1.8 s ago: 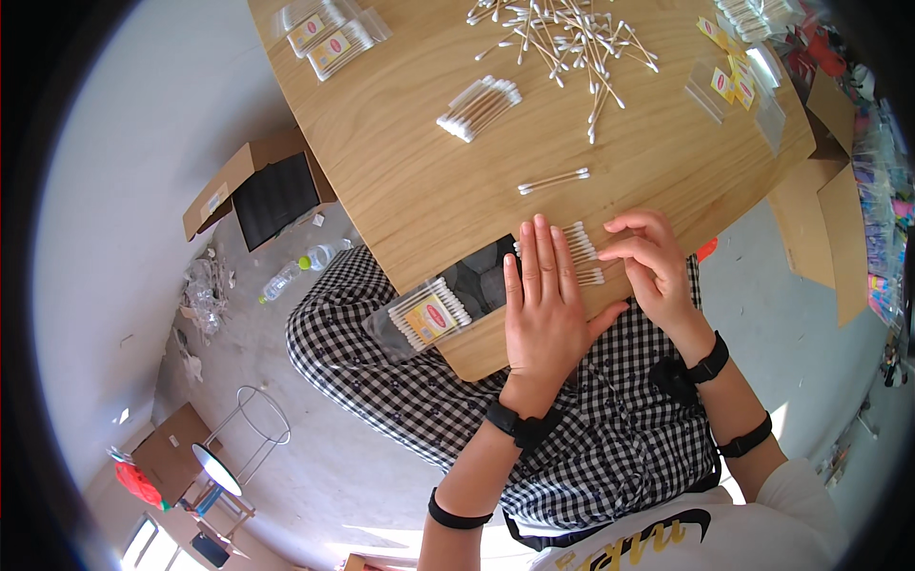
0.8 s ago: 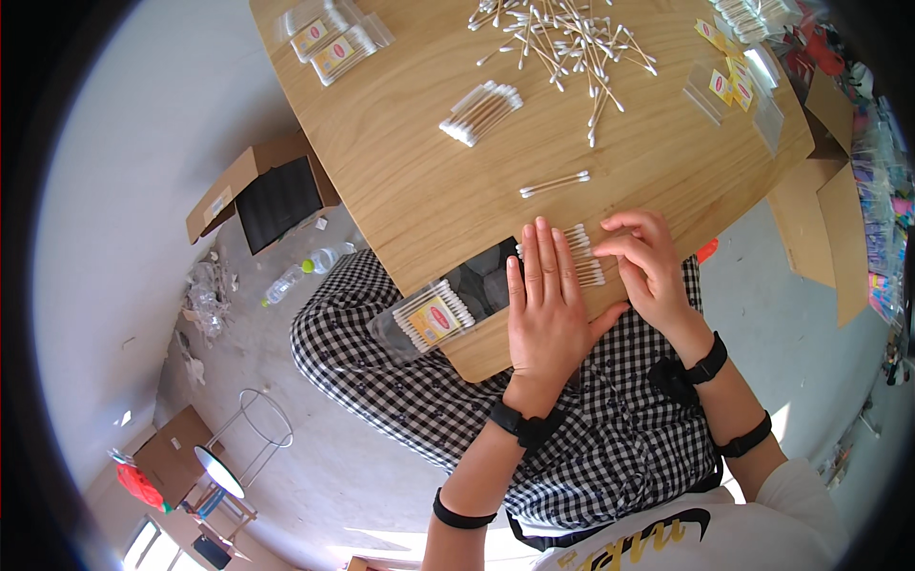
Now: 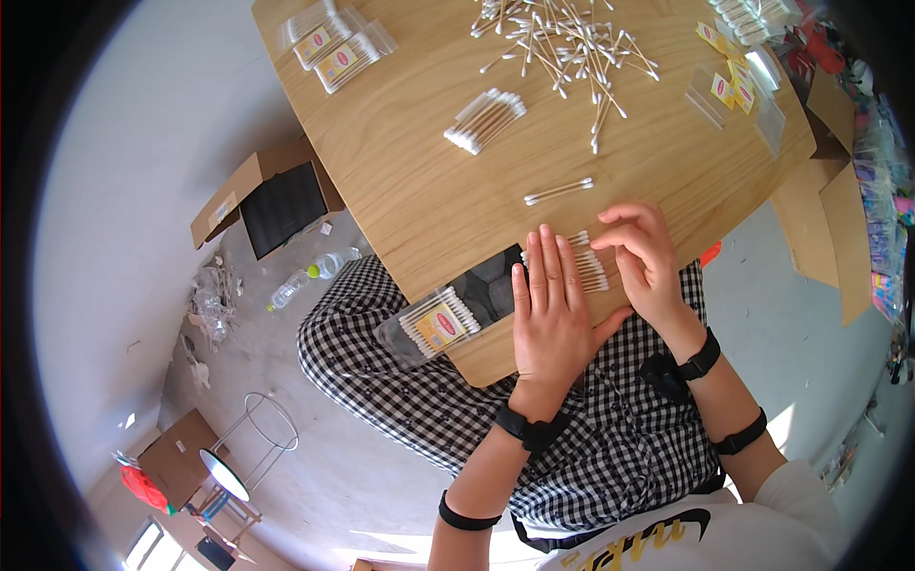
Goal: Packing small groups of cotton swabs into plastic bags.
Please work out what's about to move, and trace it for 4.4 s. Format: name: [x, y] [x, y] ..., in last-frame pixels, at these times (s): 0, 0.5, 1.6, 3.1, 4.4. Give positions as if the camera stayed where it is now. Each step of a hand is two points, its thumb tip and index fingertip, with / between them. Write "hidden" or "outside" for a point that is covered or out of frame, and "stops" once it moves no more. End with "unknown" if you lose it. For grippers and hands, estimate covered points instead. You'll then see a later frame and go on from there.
clear plastic bag of swabs with yellow label: [433, 324] [433, 324] [433, 324] [433, 324] [459, 295]
neat row of cotton swabs: [579, 266] [579, 266] [557, 277] [525, 255] [494, 272]
left hand: [631, 307]/[555, 242] [630, 306]/[555, 241] [536, 323]/[496, 241] [598, 337]/[570, 356] [409, 261]/[431, 277]
right hand: [618, 248]/[600, 249] [617, 245]/[595, 239] [580, 231]/[564, 199] [526, 211]/[482, 175] [496, 230]/[451, 193]

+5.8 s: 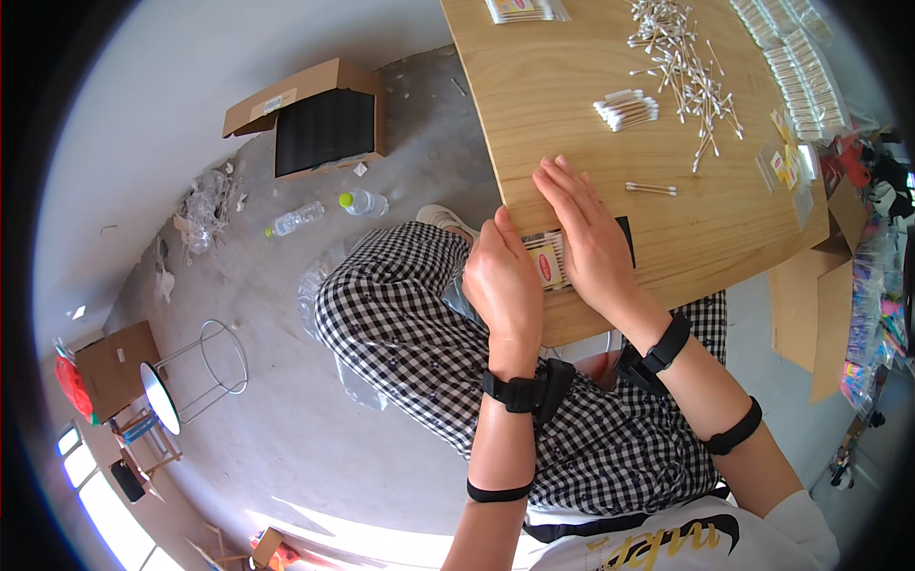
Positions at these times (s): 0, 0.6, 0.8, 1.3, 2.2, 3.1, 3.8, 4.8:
clear plastic bag of swabs with yellow label: [542, 264] [544, 263] [545, 263] [532, 263] [491, 312] stops
loose bunch of cotton swabs: [702, 94] [702, 94] [702, 94] [702, 94] [740, 100] [742, 186] [733, 208] [697, 266]
left hand: [502, 213]/[509, 246] [515, 215]/[513, 239] [500, 213]/[502, 242] [475, 225]/[490, 258] [669, 195]/[670, 169] [689, 216]/[696, 171] [658, 227]/[676, 210] [636, 283]/[648, 221]
right hand: [566, 221]/[542, 172] [517, 234]/[511, 184] [578, 213]/[561, 161] [595, 229]/[569, 181] [695, 135]/[692, 123] [715, 208]/[723, 179] [726, 201]/[725, 195] [678, 265]/[690, 255]

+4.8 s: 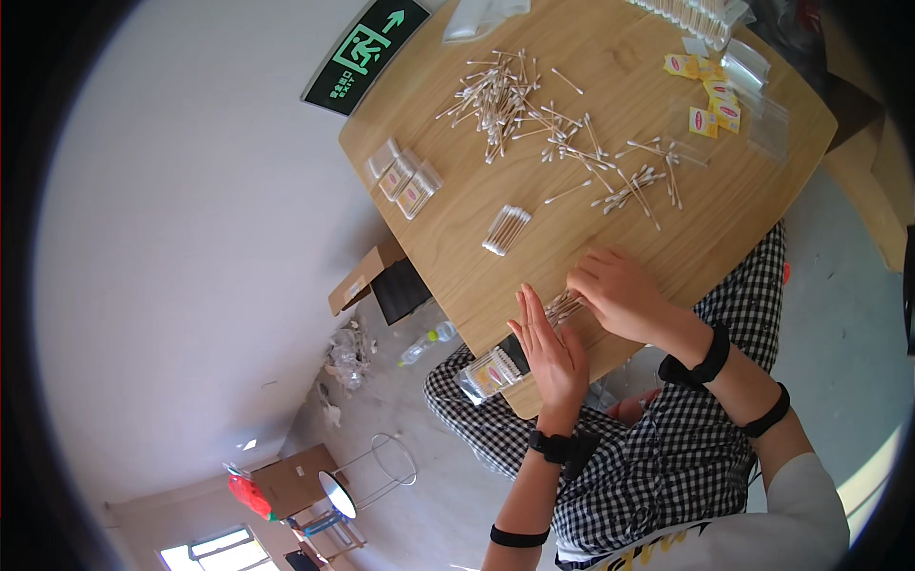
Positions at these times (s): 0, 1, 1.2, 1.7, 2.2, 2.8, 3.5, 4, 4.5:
loose bunch of cotton swabs: [563, 307] [593, 308] [590, 311] [587, 280] [591, 297] [559, 293] [559, 293] [559, 293] [550, 294]
left hand: [562, 328]/[529, 292] [628, 328]/[564, 290] [627, 328]/[555, 295] [628, 294]/[556, 257] [651, 317]/[572, 282] [527, 324]/[514, 326] [551, 259]/[541, 256] [504, 321]/[484, 297] [513, 309]/[496, 271]
right hand: [584, 301]/[581, 292] [623, 245]/[618, 238] [598, 277]/[593, 271] [616, 257]/[598, 245] [625, 236]/[610, 223] [636, 229]/[620, 218] [632, 232]/[616, 222] [632, 243]/[617, 220] [613, 254]/[592, 224]

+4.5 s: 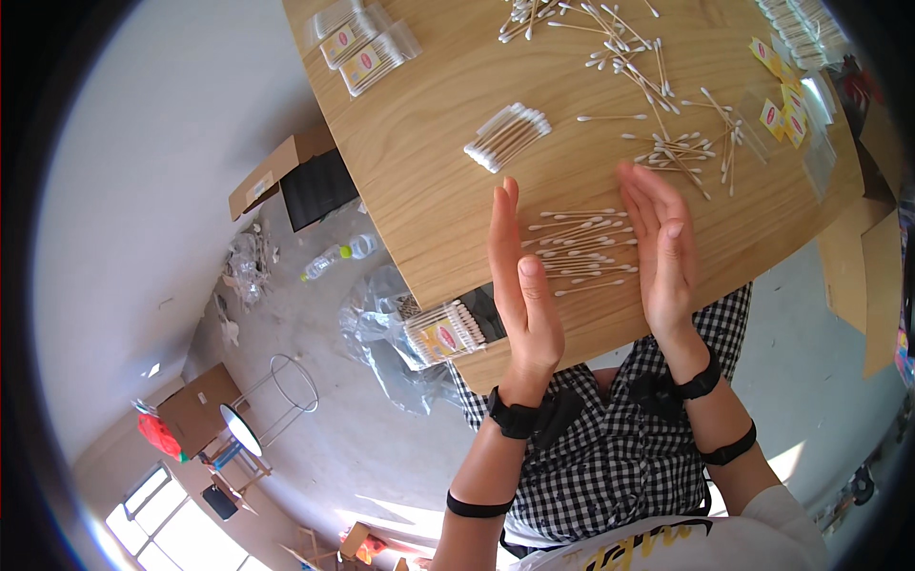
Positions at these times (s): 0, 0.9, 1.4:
left hand: [528, 260]/[494, 190] [515, 276]/[485, 206] [514, 277]/[483, 199]
right hand: [680, 224]/[642, 168] [661, 217]/[614, 165] [653, 222]/[620, 161]

